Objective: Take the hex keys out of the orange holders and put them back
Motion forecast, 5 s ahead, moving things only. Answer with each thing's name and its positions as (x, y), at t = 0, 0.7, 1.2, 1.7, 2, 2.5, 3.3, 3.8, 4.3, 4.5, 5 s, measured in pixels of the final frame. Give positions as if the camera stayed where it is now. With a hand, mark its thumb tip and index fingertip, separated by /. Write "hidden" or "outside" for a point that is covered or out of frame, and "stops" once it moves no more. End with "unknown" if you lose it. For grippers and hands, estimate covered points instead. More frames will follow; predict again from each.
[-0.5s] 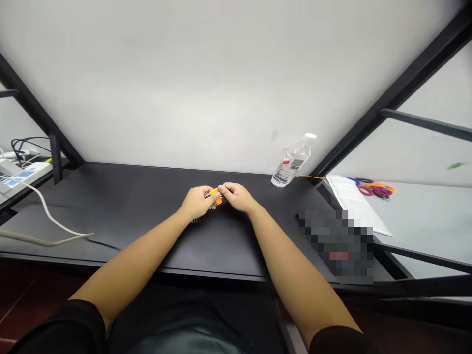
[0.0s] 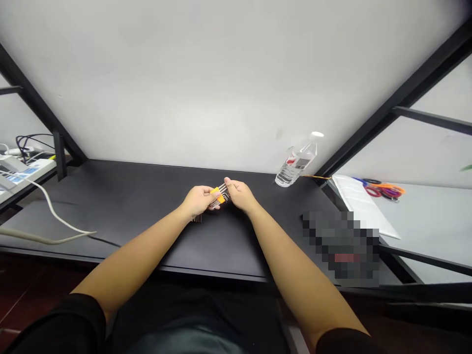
orange hex key holder: (218, 196) (207, 189) (209, 189) (211, 188) (204, 188) (187, 184) (180, 191) (179, 190) hidden hidden hidden
left hand: (222, 191)/(221, 196) (213, 184)/(210, 190) (214, 186)/(210, 191) (216, 185)/(213, 190) (210, 184)/(207, 190) (193, 181)/(190, 185) (185, 190)/(182, 193) (181, 188)/(175, 186) (197, 186)/(199, 183) stops
right hand: (224, 178)/(228, 193) (232, 184)/(235, 193) (220, 185)/(219, 194) (220, 183)/(224, 193) (235, 179)/(235, 194) (230, 200)/(234, 207) (232, 204)/(229, 202) (230, 195)/(228, 187) (233, 192)/(220, 184) (227, 194)/(217, 191) (227, 193)/(217, 188)

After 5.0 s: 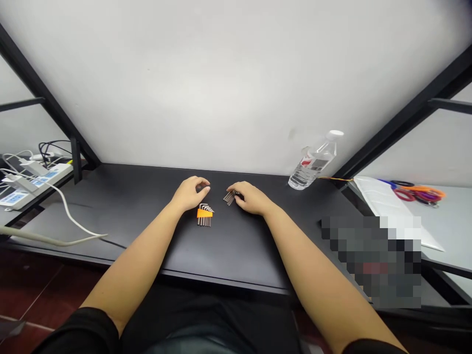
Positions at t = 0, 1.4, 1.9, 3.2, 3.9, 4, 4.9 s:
orange hex key holder: (204, 213) (199, 208) (212, 206) (194, 189) (199, 193) (198, 195) (191, 189)
set of silver hex keys: (204, 216) (201, 212) (210, 210) (195, 205) (205, 190) (208, 188) (196, 210)
left hand: (207, 188)/(209, 185) (208, 215)/(202, 209) (216, 204)/(216, 201) (194, 187)/(196, 178) (199, 192)/(202, 182) (197, 193)/(199, 185) (187, 187)/(190, 178)
right hand: (237, 196)/(227, 192) (223, 200)/(216, 194) (214, 196)/(222, 207) (205, 185)/(202, 184) (210, 182)/(215, 191) (216, 179)/(219, 189) (202, 214)/(195, 201)

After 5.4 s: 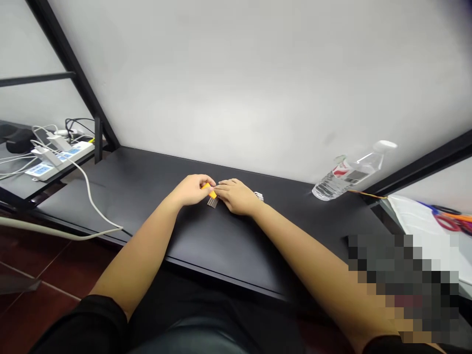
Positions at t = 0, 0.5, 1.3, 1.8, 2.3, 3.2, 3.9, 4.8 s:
orange hex key holder: (205, 185) (205, 185) (203, 190) (216, 225) stops
orange hex key holder: (211, 192) (234, 232) (232, 230) (230, 226) (238, 223) (239, 224) (230, 209) (231, 194)
set of silver hex keys: (259, 197) (259, 197) (259, 197) (259, 197) (256, 199) (258, 200) (260, 202) (267, 202)
set of silver hex keys: (213, 201) (222, 196) (222, 196) (222, 196) (226, 193) (225, 192) hidden hidden
left hand: (211, 188)/(214, 187) (241, 232)/(243, 231) (204, 194)/(207, 187) (220, 225)/(212, 221) (230, 201)/(225, 184) (250, 227)/(251, 215) (241, 216)/(240, 212) (244, 200)/(242, 197)
right hand: (221, 197)/(212, 194) (263, 195)/(249, 183) (262, 197)/(250, 189) (239, 237)/(246, 228) (258, 193)/(267, 203) (260, 208)/(264, 208) (265, 210)/(268, 206) (256, 196)/(255, 196)

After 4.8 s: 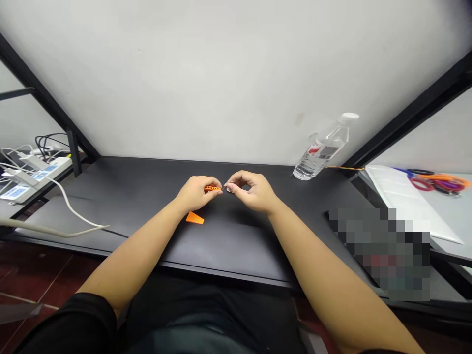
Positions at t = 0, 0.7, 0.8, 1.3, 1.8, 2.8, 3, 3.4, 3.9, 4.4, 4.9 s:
left hand: (221, 191)/(220, 189) (220, 191)/(220, 189) (221, 191)/(220, 189) (217, 187)/(216, 187) (214, 186)/(214, 178) (220, 191)/(221, 188) stops
right hand: (228, 185)/(229, 185) (228, 184)/(225, 187) (228, 184)/(224, 186) (225, 187)/(218, 187) (237, 190)/(244, 186) (229, 183)/(231, 182) (229, 183)/(230, 181) (229, 182)/(230, 182) (227, 188)/(224, 187) (227, 183)/(223, 189) (231, 187)/(233, 191)

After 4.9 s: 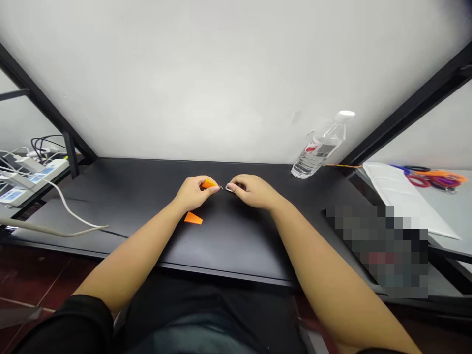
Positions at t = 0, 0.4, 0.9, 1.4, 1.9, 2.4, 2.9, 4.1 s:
set of silver hex keys: (230, 188) (230, 188) (230, 188) (230, 188) (230, 188) (230, 188) hidden (233, 200)
right hand: (229, 187)/(232, 190) (238, 198)/(244, 194) (246, 198)/(248, 199) (233, 180)/(234, 177) (230, 181)/(231, 179) (228, 180)/(222, 178) (224, 193)/(227, 201) (243, 208)/(247, 206)

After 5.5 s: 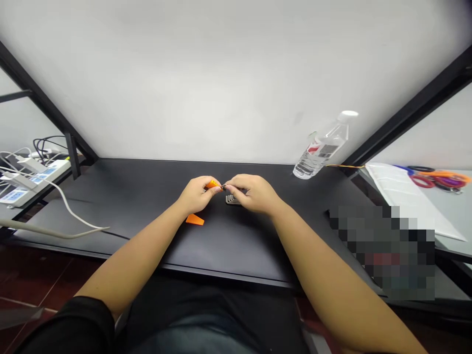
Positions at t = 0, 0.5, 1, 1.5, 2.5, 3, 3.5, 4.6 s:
left hand: (219, 187)/(220, 189) (221, 187)/(221, 188) (221, 189)/(223, 190) (222, 191)/(224, 190) (223, 187)/(221, 189) (224, 196)/(223, 191) stops
right hand: (228, 187)/(224, 191) (236, 208)/(241, 201) (236, 201)/(242, 202) (233, 179)/(230, 176) (230, 186)/(226, 183) (228, 188)/(227, 191) (229, 187)/(229, 192) (242, 176)/(237, 175)

